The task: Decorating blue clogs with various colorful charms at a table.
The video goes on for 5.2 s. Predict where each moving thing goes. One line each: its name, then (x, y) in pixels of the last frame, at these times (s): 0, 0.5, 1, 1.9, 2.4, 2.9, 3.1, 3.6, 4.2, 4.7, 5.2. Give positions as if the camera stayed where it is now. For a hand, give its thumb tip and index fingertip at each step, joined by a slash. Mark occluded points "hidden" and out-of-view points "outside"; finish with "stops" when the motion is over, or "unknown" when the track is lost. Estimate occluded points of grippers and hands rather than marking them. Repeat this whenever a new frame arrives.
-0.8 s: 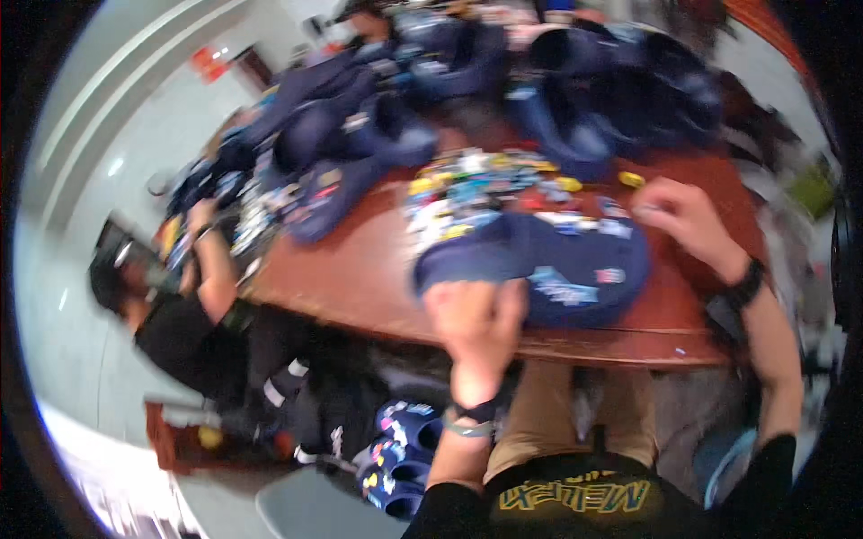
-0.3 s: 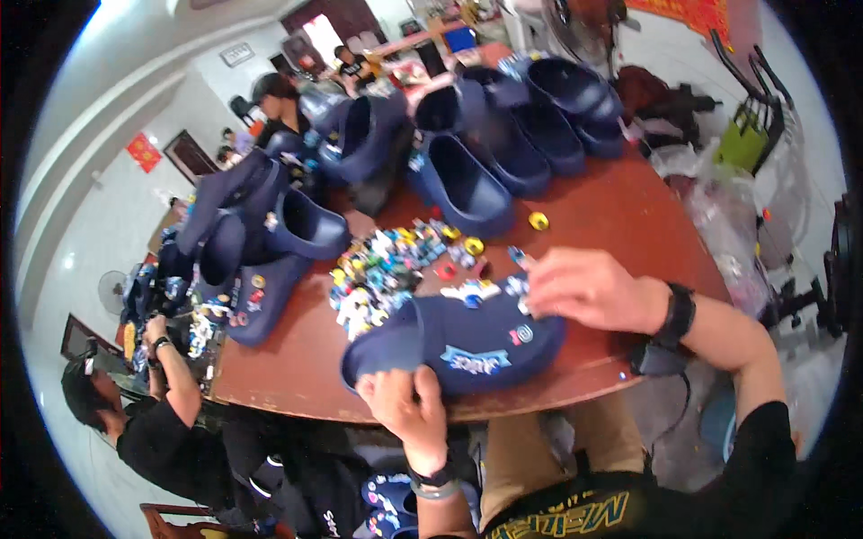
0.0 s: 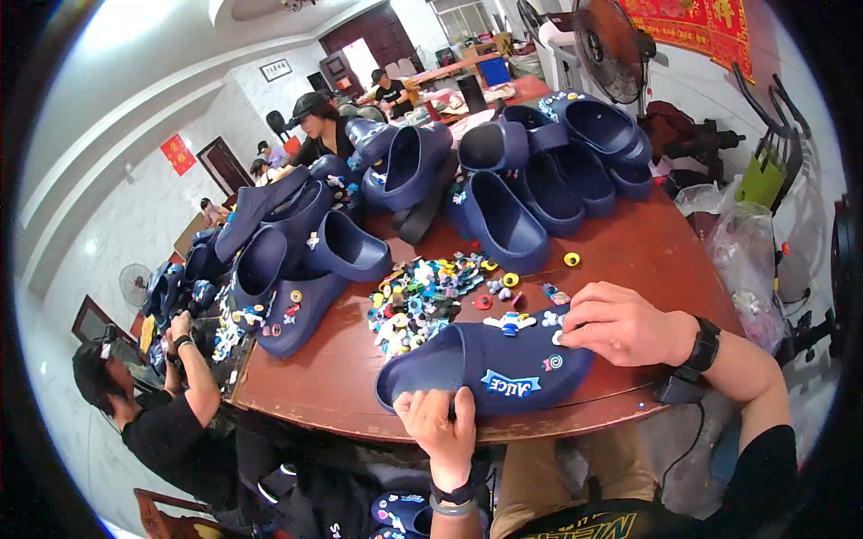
navy clog with Alice charm: (485, 365) (485, 363) (485, 363) (484, 365) (472, 368) (466, 375) (473, 381) (489, 366) (493, 371) (479, 374) (482, 371)
round white charm: (560, 337) (561, 331) (559, 335) (563, 338) (585, 316) (581, 320) (570, 329) (561, 333) (561, 341) stops
left hand: (461, 388)/(455, 404) (461, 383)/(455, 402) (463, 387)/(456, 403) (491, 377)/(472, 404) (500, 369)/(479, 393) (504, 369)/(482, 396) (503, 371)/(482, 397) (469, 382)/(454, 405) (465, 387)/(444, 419) (464, 396)/(449, 405) (486, 376)/(466, 398)
right hand: (579, 347)/(569, 341) (582, 342)/(567, 335) (586, 351)/(573, 338) (586, 351)/(600, 342) (597, 321)/(584, 287) (593, 327)/(572, 298) (585, 329)/(564, 308) (566, 332)/(540, 312) (566, 335)/(548, 325) (563, 268)/(562, 256) (586, 262)/(586, 252)

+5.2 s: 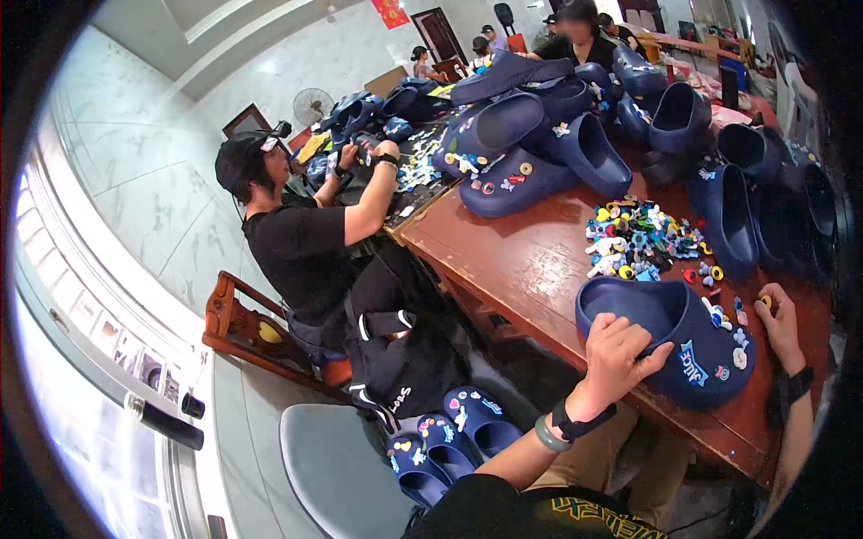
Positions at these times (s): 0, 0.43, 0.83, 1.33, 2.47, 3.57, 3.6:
left hand: (666, 343)/(641, 352) (666, 345)/(644, 351) (667, 347)/(647, 351) (671, 347)/(648, 354) (628, 338)/(615, 354) (615, 337)/(605, 354) (627, 343)/(615, 359)

